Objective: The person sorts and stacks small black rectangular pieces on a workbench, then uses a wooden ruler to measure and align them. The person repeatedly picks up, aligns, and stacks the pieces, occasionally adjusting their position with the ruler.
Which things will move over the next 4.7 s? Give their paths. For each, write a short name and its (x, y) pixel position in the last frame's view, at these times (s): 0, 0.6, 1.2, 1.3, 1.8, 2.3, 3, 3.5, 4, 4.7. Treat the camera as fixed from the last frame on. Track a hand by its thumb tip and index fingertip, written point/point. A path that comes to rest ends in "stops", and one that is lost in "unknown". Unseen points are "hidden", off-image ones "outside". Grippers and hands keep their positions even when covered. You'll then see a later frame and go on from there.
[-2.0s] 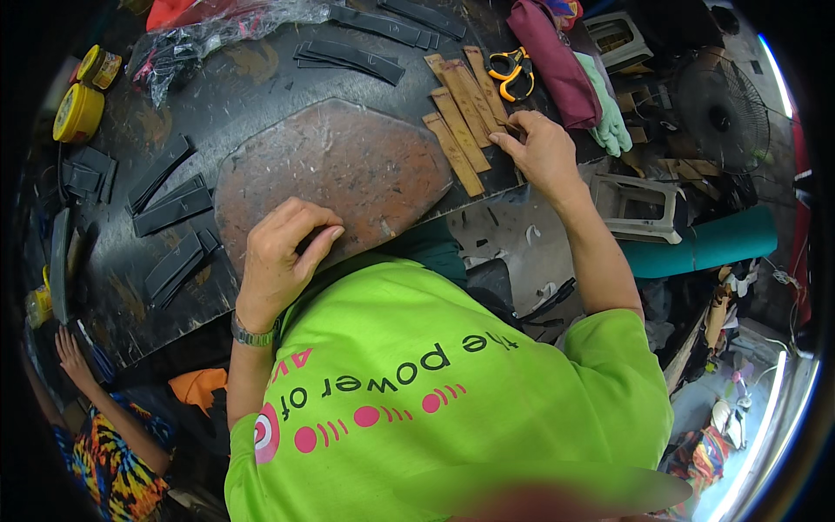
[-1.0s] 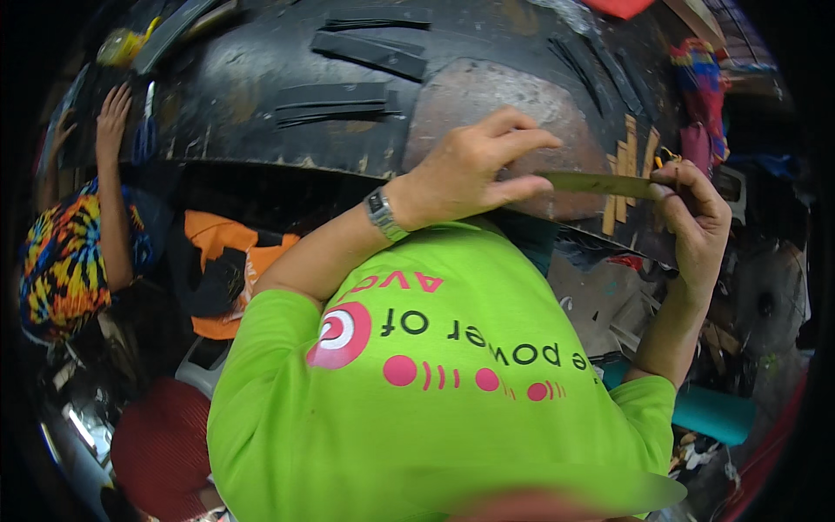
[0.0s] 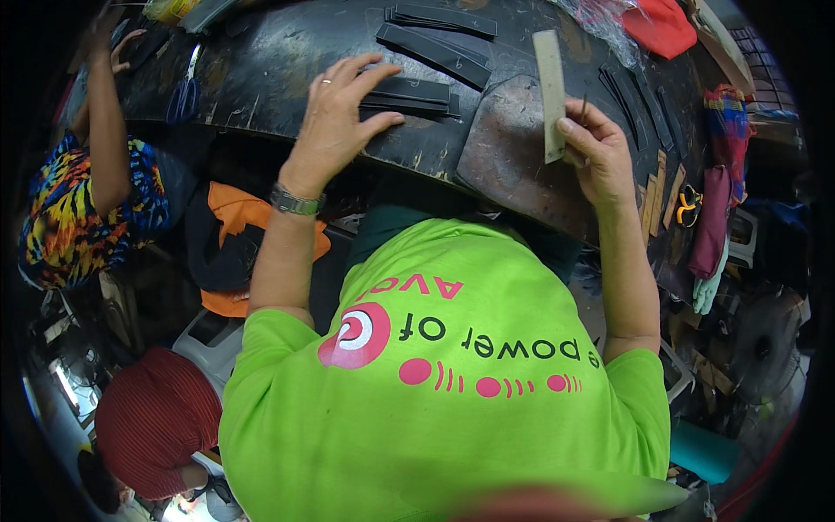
tan ruler-like template strip: (551, 95) (546, 103) (537, 105) (536, 106) (533, 106) (556, 97) (525, 150) (517, 150) (518, 152) (521, 156)
black rectangular strip: (398, 89) (406, 89) (408, 91) (408, 91) (407, 92) (459, 89) (494, 130) (515, 156) (527, 148) (532, 155)
thin brown marking pen: (583, 108) (576, 119) (570, 121) (569, 121) (568, 122) (589, 114) (553, 141) (537, 149) (563, 161) hidden
left hand: (394, 111)/(394, 70) (386, 100)/(394, 80) (381, 103)/(395, 67) (380, 102)/(393, 69) (380, 99)/(396, 75) (414, 90)/(429, 75) (492, 183)/(510, 159) (475, 162)/(488, 142) (480, 154)/(489, 132) (505, 154)/(514, 142)
right hand: (561, 123)/(554, 106) (556, 128)/(557, 111) (550, 131)/(552, 113) (550, 130)/(552, 111) (548, 131)/(551, 112) (568, 122)/(567, 104) (547, 160)/(538, 137) (541, 163)/(534, 141) (557, 193)/(565, 151) (553, 201)/(566, 177)

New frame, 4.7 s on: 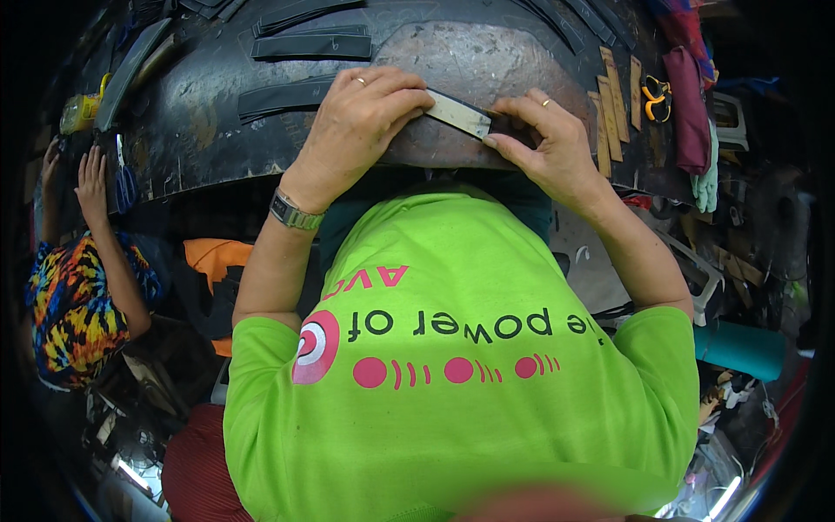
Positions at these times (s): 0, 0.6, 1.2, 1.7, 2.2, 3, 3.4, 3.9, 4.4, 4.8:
tan ruler-like template strip: (440, 107) (443, 106) (455, 123) hidden hidden (437, 104) (436, 100) (499, 27) (489, 51) (487, 50)
black rectangular strip: (442, 103) (442, 114) (454, 114) (431, 121) (434, 128) (441, 93) (441, 90) (436, 92) (436, 92) (428, 91)
thin brown marking pen: hidden hidden hidden hidden hidden hidden hidden (561, 65) (556, 65) (539, 68)
left hand: (416, 112)/(422, 97) (418, 110)/(430, 94) (409, 115)/(420, 105) (391, 141)/(396, 116) (387, 141)/(391, 112) (395, 104)/(398, 75) (398, 108)/(402, 50) (397, 112)/(396, 47) (394, 111)/(399, 74) (393, 114)/(386, 87)
right hand: (491, 141)/(497, 111) (492, 138)/(496, 113) (498, 135)/(492, 114) (492, 168)/(491, 132) (489, 156)/(489, 130) (496, 117)/(494, 94) (497, 118)/(496, 89) (536, 74)/(536, 67) (534, 80)/(531, 52) (525, 84)/(521, 62)

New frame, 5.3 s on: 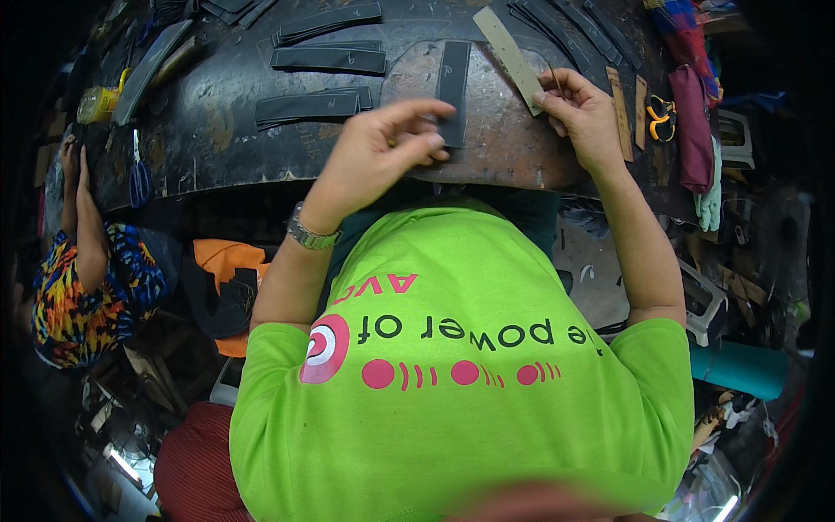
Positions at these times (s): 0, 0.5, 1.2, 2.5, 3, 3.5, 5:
tan ruler-like template strip: (510, 59) (510, 59) (510, 58) (453, 112) stops
black rectangular strip: (451, 94) (470, 101) (473, 91) (453, 115) stops
left hand: (438, 143)/(451, 111) (434, 91)/(441, 63) (439, 78)/(437, 54) (397, 105)/(400, 78) (394, 106)/(397, 93) (391, 106)/(396, 90) (449, 194)/(491, 144)

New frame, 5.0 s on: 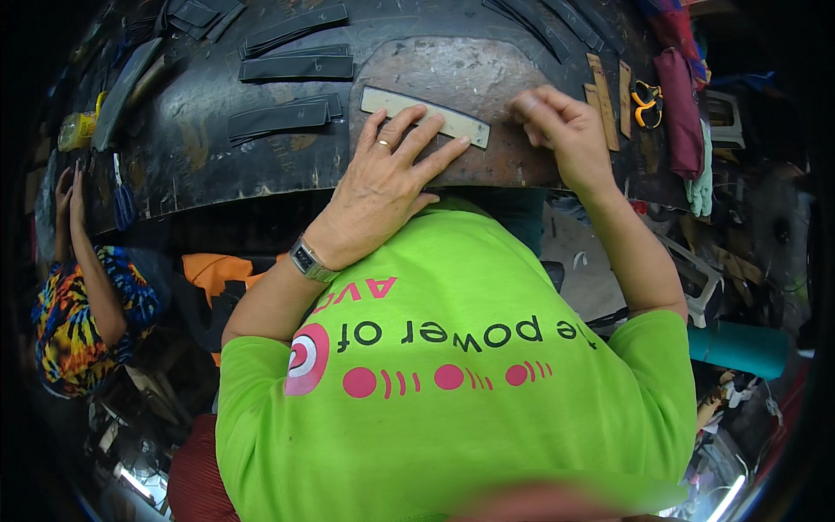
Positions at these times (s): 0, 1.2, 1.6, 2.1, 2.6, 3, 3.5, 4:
tan ruler-like template strip: (425, 115) (423, 112) (426, 113) (428, 112) (433, 114) (427, 112) (466, 84) (467, 84)
black rectangular strip: (425, 114) (423, 110) (426, 112) (427, 109) (435, 111) (431, 102) (409, 110) (302, 105)
thin brown marking pen: hidden (485, 166) (518, 113) (472, 189) (478, 137) (482, 101) (529, 68) (525, 67)
left hand: (429, 196)/(468, 143) (430, 184)/(466, 138) (430, 183)/(465, 139) (432, 184)/(466, 139) (430, 160)/(442, 113) (404, 119)/(397, 88) (371, 112)/(370, 92) (259, 102)/(263, 90)
right hand: (518, 109)/(509, 104) (491, 140)/(481, 123) (502, 126)/(496, 116) (478, 161)/(468, 154) (490, 133)/(491, 111) (480, 138)/(489, 115) (508, 98)/(500, 81) (507, 101)/(499, 86)

